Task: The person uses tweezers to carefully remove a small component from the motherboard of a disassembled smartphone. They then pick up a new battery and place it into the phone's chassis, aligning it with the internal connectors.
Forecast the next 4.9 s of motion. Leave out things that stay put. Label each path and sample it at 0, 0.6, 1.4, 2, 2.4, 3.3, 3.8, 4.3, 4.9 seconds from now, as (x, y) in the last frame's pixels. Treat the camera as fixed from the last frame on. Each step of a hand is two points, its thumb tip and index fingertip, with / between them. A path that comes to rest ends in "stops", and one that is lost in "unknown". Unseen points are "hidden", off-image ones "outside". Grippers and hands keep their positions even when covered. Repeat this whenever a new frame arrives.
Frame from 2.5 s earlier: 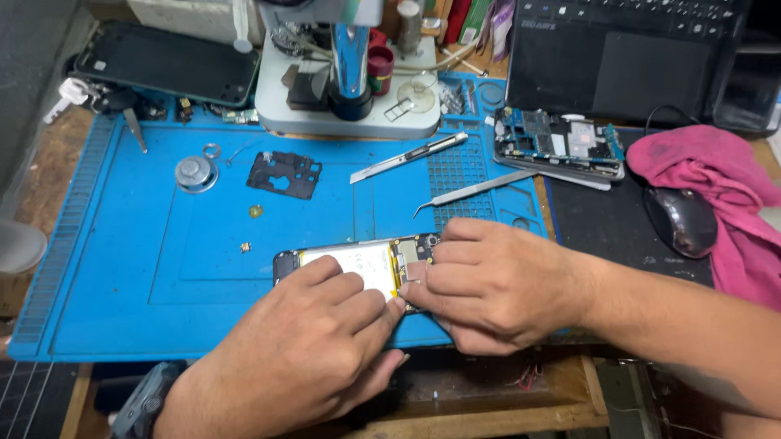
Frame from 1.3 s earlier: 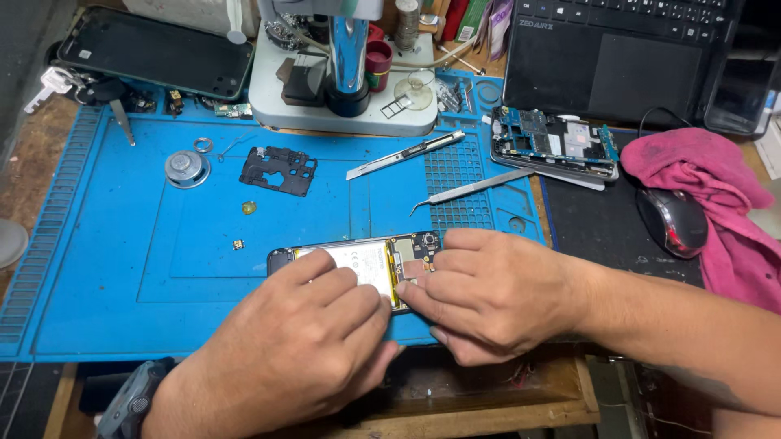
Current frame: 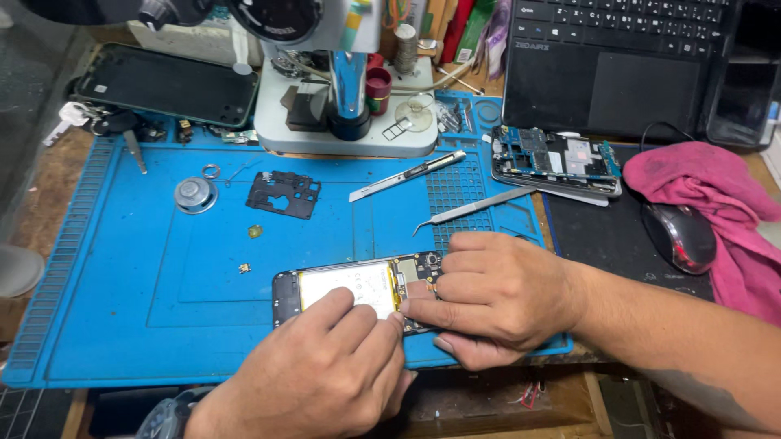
opened smartphone with exposed battery: (360, 298) (361, 300) (365, 299) (362, 296) (360, 297) (359, 297) (357, 297) (375, 300) (373, 267)
left hand: (395, 364)/(367, 355) (398, 380)/(388, 327) (405, 377)/(396, 329) (403, 378)/(393, 327) (402, 378)/(393, 327) (404, 380)/(389, 335) (397, 374)/(384, 321) (383, 344)/(367, 242) (379, 299)/(374, 244)
right hand: (442, 338)/(410, 304) (445, 344)/(414, 307) (448, 344)/(421, 307) (444, 344)/(415, 301) (441, 343)/(413, 301) (442, 340)/(412, 310) (442, 343)/(406, 312) (448, 295)/(434, 265) (465, 300)/(483, 257)

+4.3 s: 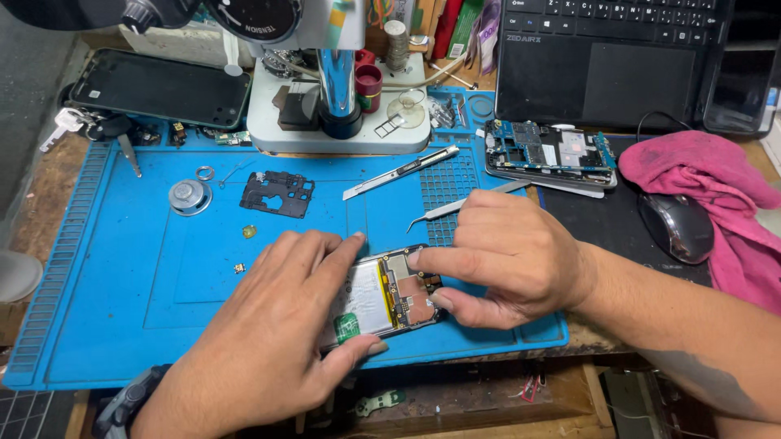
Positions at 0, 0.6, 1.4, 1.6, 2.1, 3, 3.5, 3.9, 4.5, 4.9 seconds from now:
opened smartphone with exposed battery: (364, 298) (360, 264) (348, 255) (348, 256) (353, 259) (348, 259) (349, 255) (376, 407) (429, 364) (398, 250)
left hand: (373, 341)/(355, 239) (366, 296)/(361, 241) (364, 276)/(365, 227) (366, 278)/(366, 229) (372, 286)/(375, 240) (366, 280)/(369, 236) (360, 278)/(366, 233) (377, 390)/(386, 371) (406, 422)/(422, 368) (249, 256)/(240, 139)
right hand: (437, 291)/(422, 261) (451, 295)/(466, 252) (398, 304)/(384, 235) (396, 305)/(382, 232) (396, 307)/(387, 232) (389, 307)/(383, 231) (384, 317)/(381, 228) (499, 385)/(376, 243) (477, 419)/(429, 375) (441, 255)/(422, 233)

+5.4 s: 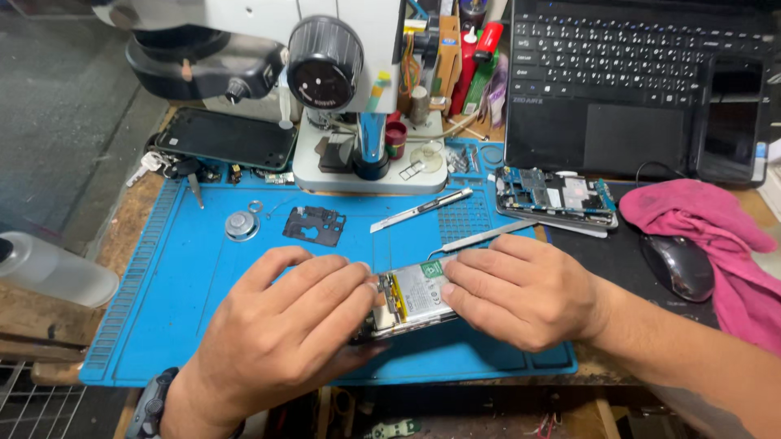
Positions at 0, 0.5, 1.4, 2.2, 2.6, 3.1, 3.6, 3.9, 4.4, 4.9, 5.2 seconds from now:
left hand: (374, 337)/(366, 287) (363, 329)/(373, 308) (362, 320)/(360, 302) stops
right hand: (461, 299)/(450, 280) (455, 304)/(444, 284) (423, 305)/(418, 301) stops

